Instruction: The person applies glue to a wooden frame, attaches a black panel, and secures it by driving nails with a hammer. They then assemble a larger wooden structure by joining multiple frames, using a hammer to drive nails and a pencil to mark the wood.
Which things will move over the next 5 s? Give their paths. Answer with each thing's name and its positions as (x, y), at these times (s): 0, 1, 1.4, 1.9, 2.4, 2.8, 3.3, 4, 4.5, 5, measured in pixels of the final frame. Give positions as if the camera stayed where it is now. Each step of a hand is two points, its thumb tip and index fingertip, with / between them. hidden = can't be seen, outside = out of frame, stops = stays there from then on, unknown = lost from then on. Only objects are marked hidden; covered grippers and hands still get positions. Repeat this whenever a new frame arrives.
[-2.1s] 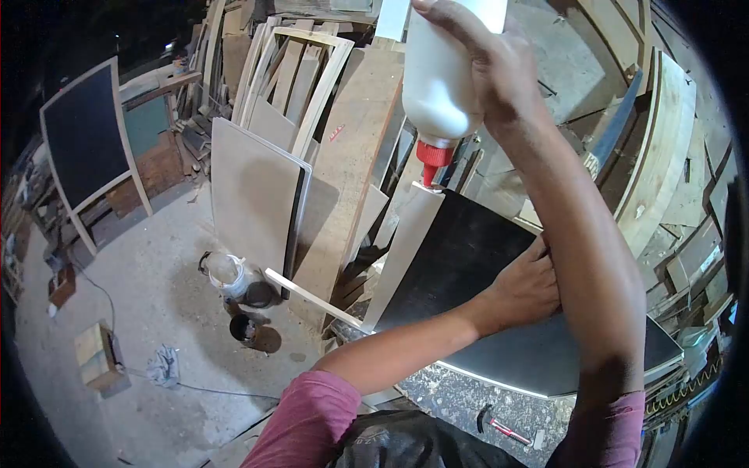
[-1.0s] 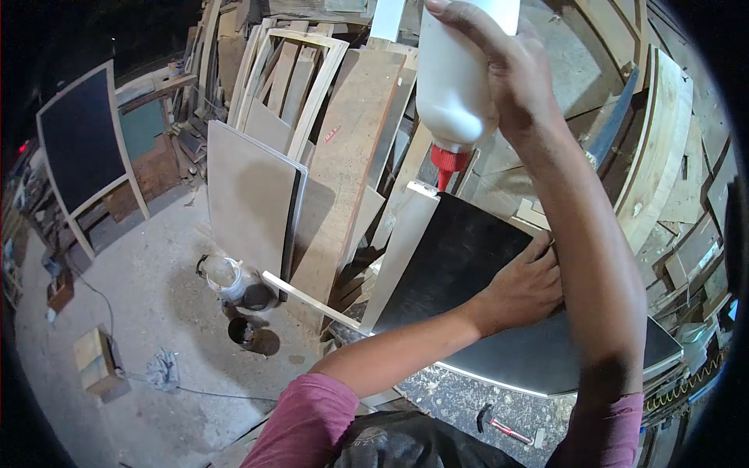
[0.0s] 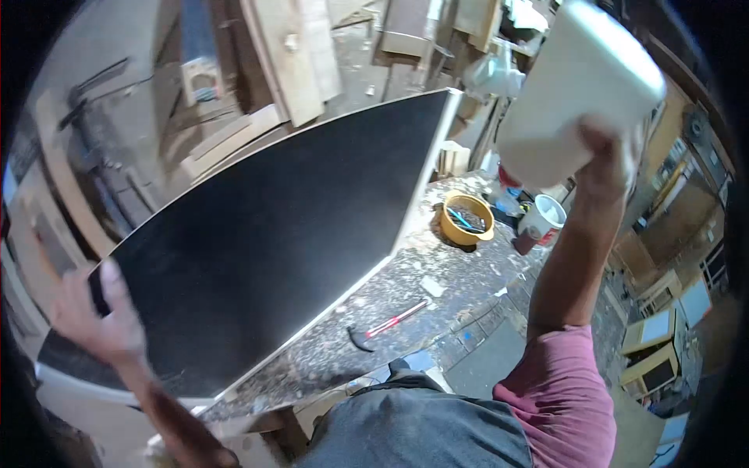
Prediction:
white glue bottle with red nozzle: (573, 99) (461, 191) (470, 197) (470, 197) (470, 197) (470, 197) (470, 197) hidden hidden hidden
black panel with wooden frame: (269, 240) (331, 198) (330, 200) (396, 179) (403, 209) (404, 225) (400, 217) (349, 279) (253, 360) (183, 395)
long pale wooden rail: hidden (425, 215) (419, 220) (412, 229) (414, 175) (292, 60) outside outside (85, 74) (55, 240)
left hand: (104, 262)/(93, 264) (96, 228)/(83, 214) (95, 243)/(81, 231) (188, 187)/(191, 235) (217, 190)/(217, 241) (219, 193)/(215, 235) (214, 185)/(216, 228) (224, 212)/(207, 240) unknown
right hand: (591, 112)/(583, 52) (462, 195)/(469, 178) (403, 232)/(396, 224) (376, 239)/(370, 236) (406, 175)/(400, 167) (459, 127)/(457, 126) (478, 107)/(475, 102) (469, 52)/(469, 33) (427, 67)/(427, 31) (351, 112)/(342, 65)

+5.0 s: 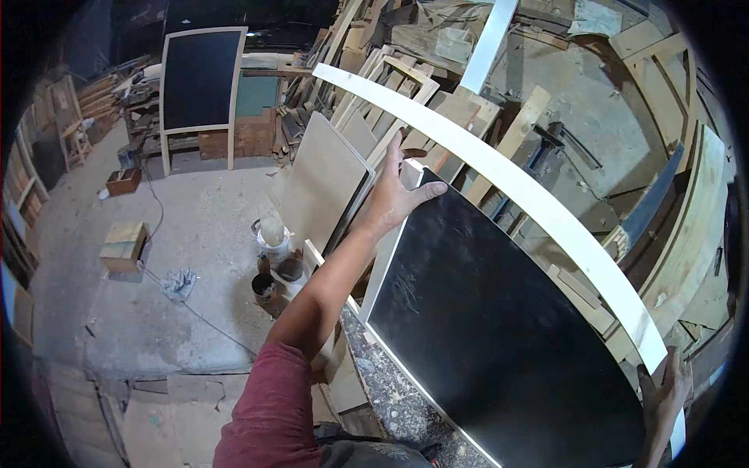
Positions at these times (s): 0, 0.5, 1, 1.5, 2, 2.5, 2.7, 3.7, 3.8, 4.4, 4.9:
long pale wooden rail: (527, 193) (520, 199) (520, 201) (520, 197) (522, 188) (523, 190) (525, 191) (516, 198) (517, 201) (513, 199) (587, 274)
left hand: (447, 189)/(397, 132) (447, 187)/(396, 137) (445, 187)/(394, 141) (443, 186)/(392, 142) (443, 186)/(401, 138) (445, 186)/(419, 157) (445, 186)/(421, 159) (447, 179)/(424, 157) (440, 158)/(416, 143) (500, 122)/(472, 145) (493, 140)/(477, 156)
right hand: (648, 379)/(669, 357) (647, 367)/(667, 344) (646, 367)/(667, 343) (653, 359)/(675, 333) (659, 329)/(693, 300) (650, 331)/(684, 307) (653, 336)/(683, 309) (635, 343)/(663, 316) (635, 342)/(662, 317) (635, 347)/(663, 318) (637, 353)/(655, 323)

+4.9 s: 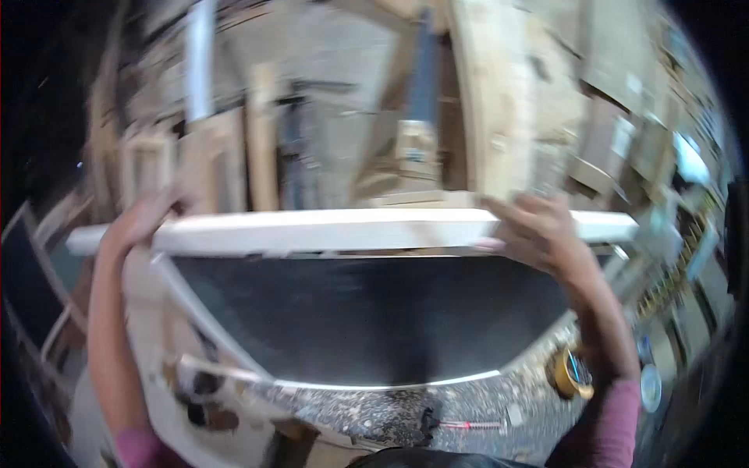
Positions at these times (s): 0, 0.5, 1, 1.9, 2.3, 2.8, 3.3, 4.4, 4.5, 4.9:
black panel with wooden frame: (380, 316) (400, 333) (403, 336) (457, 319) (460, 321) (459, 319) (459, 320) (449, 305) (449, 310) (445, 326)
long pale wooden rail: (351, 230) (463, 245) (466, 247) (576, 252) (585, 253) (580, 249) (577, 249) (511, 190) (515, 210) (541, 253)
left hand: (180, 189)/(190, 208) (270, 293)/(260, 248) (265, 285)/(255, 243) (501, 292)/(488, 257) (521, 296)/(509, 266) (509, 293)/(497, 262) (505, 290)/(493, 258) (456, 284)/(445, 242) (457, 288)/(452, 244) (486, 310)/(480, 265)
right hand: (494, 243)/(489, 200) (511, 266)/(507, 222) (507, 272)/(509, 222) (615, 272)/(616, 253) (617, 276)/(617, 255) (613, 275)/(615, 253) (613, 271)/(615, 249) (584, 333)/(587, 334) (582, 339)/(588, 339) (579, 348)/(587, 328)

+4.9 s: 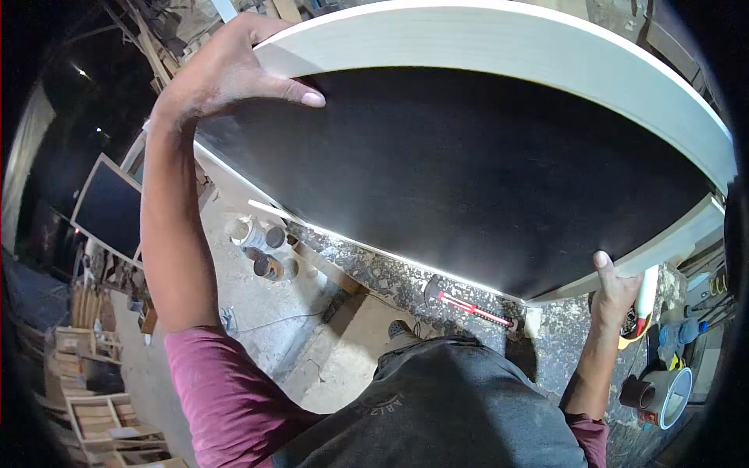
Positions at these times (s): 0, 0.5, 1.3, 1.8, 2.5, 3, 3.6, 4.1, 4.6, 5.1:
black panel with wooden frame: (462, 175) (559, 189) (618, 243) (529, 281) (474, 284) (484, 295) (494, 284) (500, 284) (434, 266) (372, 242)
long pale wooden rail: (451, 35) (508, 27) (618, 114) (456, 36) (383, 46) (390, 45) (429, 47) (434, 51) (368, 48) (242, 73)
left hand: (307, 103)/(302, 55) (301, 108)/(300, 48) (672, 239)/(668, 125) (692, 233)/(683, 151) (690, 251)/(689, 175) (689, 257)/(688, 180) (679, 254)/(671, 163) (683, 258)/(674, 161) (683, 255)/(676, 166) (442, 144)/(402, 73)
right hand: (596, 253)/(624, 232) (621, 271)/(633, 269) (484, 342)/(491, 318) (460, 322)/(463, 317) unknown

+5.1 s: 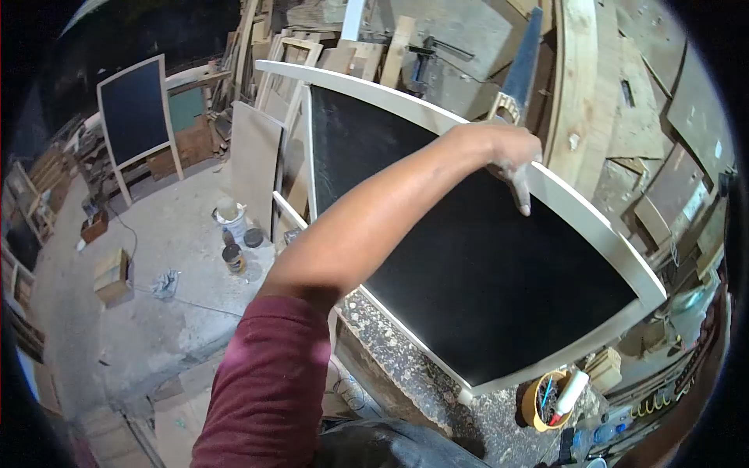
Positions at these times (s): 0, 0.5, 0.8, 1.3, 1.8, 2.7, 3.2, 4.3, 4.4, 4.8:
black panel with wooden frame: (456, 246) (390, 198) (355, 171) (343, 164) (346, 165) (342, 166) (339, 165) (353, 161) (356, 160) (385, 181)
long pale wooden rail: (451, 124) (391, 99) (354, 81) (348, 80) (350, 81) (345, 85) (341, 85) (358, 89) (361, 90) (396, 107)
claw hammer with red handle: (675, 240) (623, 175) (521, 51) (336, 7) (320, 45) (313, 52) (313, 48) (334, 32) (347, 19) (381, 6)
left hand: (520, 212)/(513, 179) (453, 165)/(448, 137) (370, 118)/(374, 99) (362, 112)/(370, 91) (365, 114)/(371, 89) (365, 115)/(370, 88) (364, 113)/(366, 85) (366, 115)/(366, 97) (369, 120)/(375, 99) (441, 158)/(453, 138)
right hand: (726, 290)/(730, 268) (610, 208)/(631, 193) (505, 7)/(509, 17) (325, 21)/(340, 15) (323, 41)/(326, 32) (315, 46)/(321, 37) (316, 48)/(317, 38) (335, 37)/(341, 29) (347, 26)/(356, 17) (371, 6)/outside

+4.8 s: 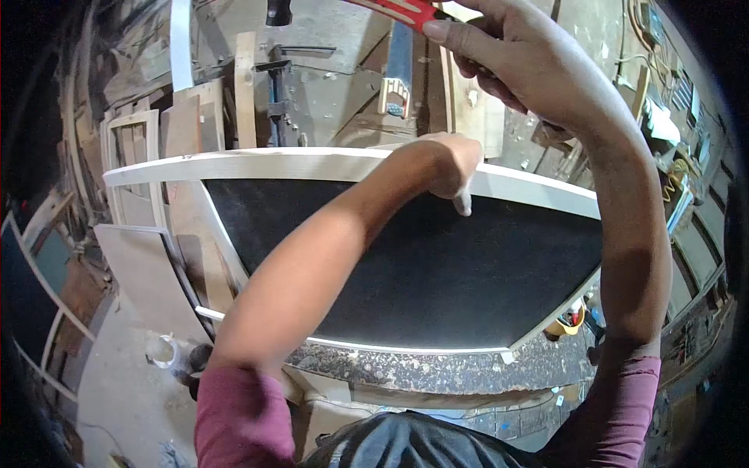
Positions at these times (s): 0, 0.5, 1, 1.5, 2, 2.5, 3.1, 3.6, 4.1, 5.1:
black panel with wooden frame: (404, 269) (429, 266) (481, 253) (446, 248) (475, 238) (494, 237) (586, 239) (501, 238) (353, 249) (306, 259)
long pale wooden rail: (357, 165) (395, 162) (461, 154) (474, 91) (527, 127) (544, 131) (589, 187) (475, 165) (306, 151) (256, 156)
claw hammer with red handle: (398, 9) (584, 121) (493, 326) (455, 346) (450, 340) (456, 338) (475, 341) (472, 326) (466, 79) outside
left hand: (466, 216)/(454, 180) (467, 206)/(449, 168) (419, 189)/(416, 162) (409, 187)/(409, 159) (513, 177)/(476, 141) (526, 187)/(492, 155) (594, 213)/(579, 192) (461, 180)/(435, 162) (363, 178)/(324, 145) (347, 185)/(323, 152)
right hand: (447, 20)/(429, 0) (591, 156)/(581, 119) (508, 346)/(500, 336) (474, 355)/(463, 352) (467, 350)/(459, 345) (473, 349)/(465, 344) (493, 355)/(478, 344) (492, 341)/(483, 332) (469, 152)/(466, 125) (193, 25)/outside

